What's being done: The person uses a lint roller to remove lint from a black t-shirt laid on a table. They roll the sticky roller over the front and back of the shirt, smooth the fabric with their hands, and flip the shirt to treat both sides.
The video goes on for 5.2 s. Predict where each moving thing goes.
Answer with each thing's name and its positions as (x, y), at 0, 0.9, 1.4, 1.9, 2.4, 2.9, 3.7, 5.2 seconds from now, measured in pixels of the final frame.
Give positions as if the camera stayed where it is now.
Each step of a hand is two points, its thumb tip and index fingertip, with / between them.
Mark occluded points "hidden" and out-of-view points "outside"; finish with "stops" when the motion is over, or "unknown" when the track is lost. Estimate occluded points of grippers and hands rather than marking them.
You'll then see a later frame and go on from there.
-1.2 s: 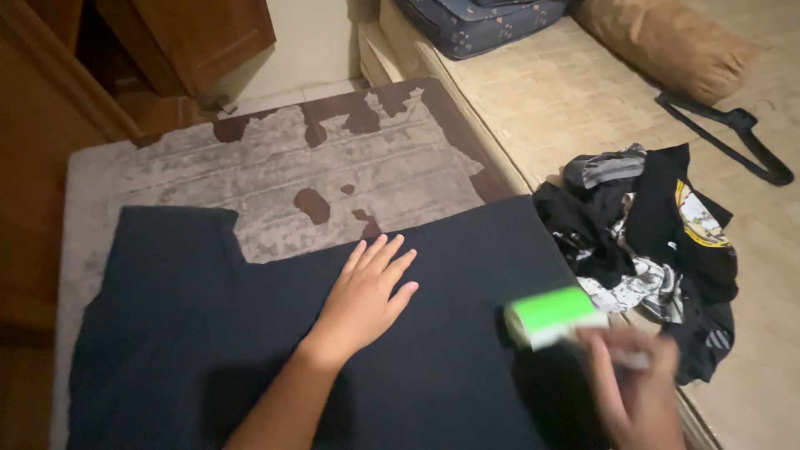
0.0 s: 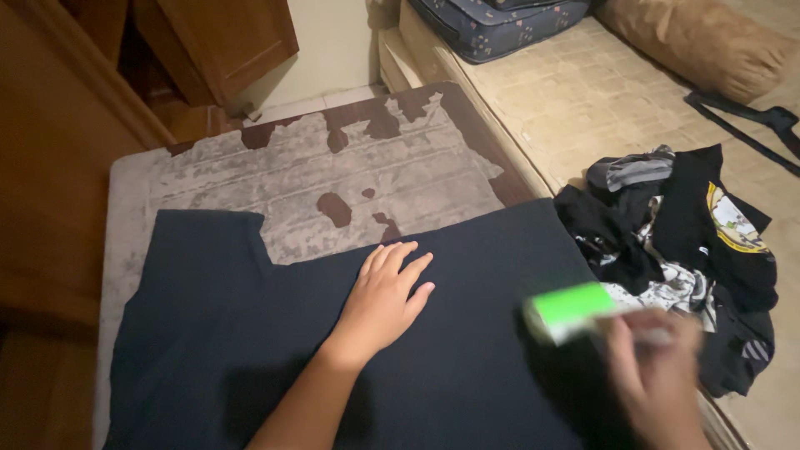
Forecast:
green lint roller with white handle: (576, 312) (496, 228) (610, 347) (536, 266) (527, 263) (588, 360) (573, 368) (567, 312)
left hand: (430, 287)/(428, 254) (410, 270)/(413, 254) (410, 268)/(410, 250) (410, 267)/(411, 247) (414, 271)/(413, 247) (461, 250)/(454, 223) (522, 208)/(520, 197) (424, 296)/(408, 260)
right hand: (619, 326)/(642, 320) (521, 225)/(544, 216) (675, 349)/(697, 337) (572, 293)/(598, 279) (544, 290)/(567, 278) (637, 410)/(675, 421) (600, 424)/(636, 439) (599, 356)/(634, 352)

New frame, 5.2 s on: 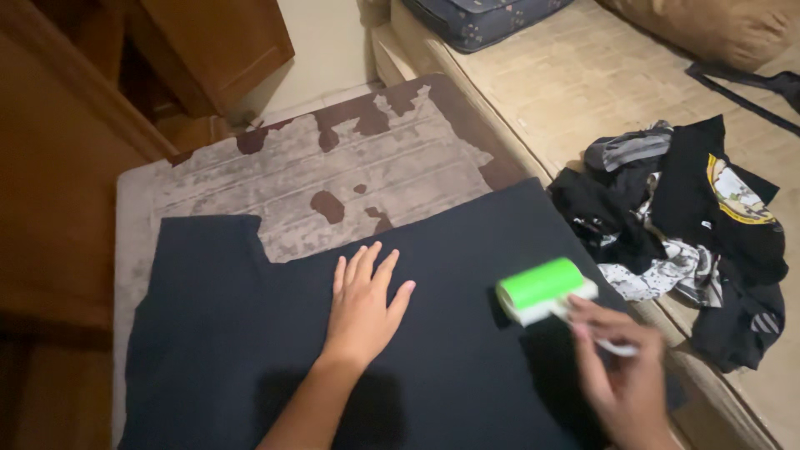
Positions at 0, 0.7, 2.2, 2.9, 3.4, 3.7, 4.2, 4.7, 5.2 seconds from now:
green lint roller with white handle: (548, 292) (502, 222) (474, 240) (459, 251) (496, 231) (556, 213) (458, 229) (466, 228) (539, 202)
left hand: (409, 286)/(393, 252) (406, 287)/(386, 251) (350, 268)/(344, 256) (349, 265)/(349, 252) (349, 266)/(351, 252) (348, 265)/(348, 251) (349, 268)/(348, 251) (351, 269)/(351, 252) (367, 274)/(364, 251)
right hand: (581, 333)/(613, 327) (522, 232)/(550, 222) (502, 206)/(501, 187) (483, 209)/(494, 183) (529, 193)/(542, 168) (598, 185)/(624, 160) (492, 196)/(506, 174) (499, 191)/(516, 170) (589, 176)/(619, 159)

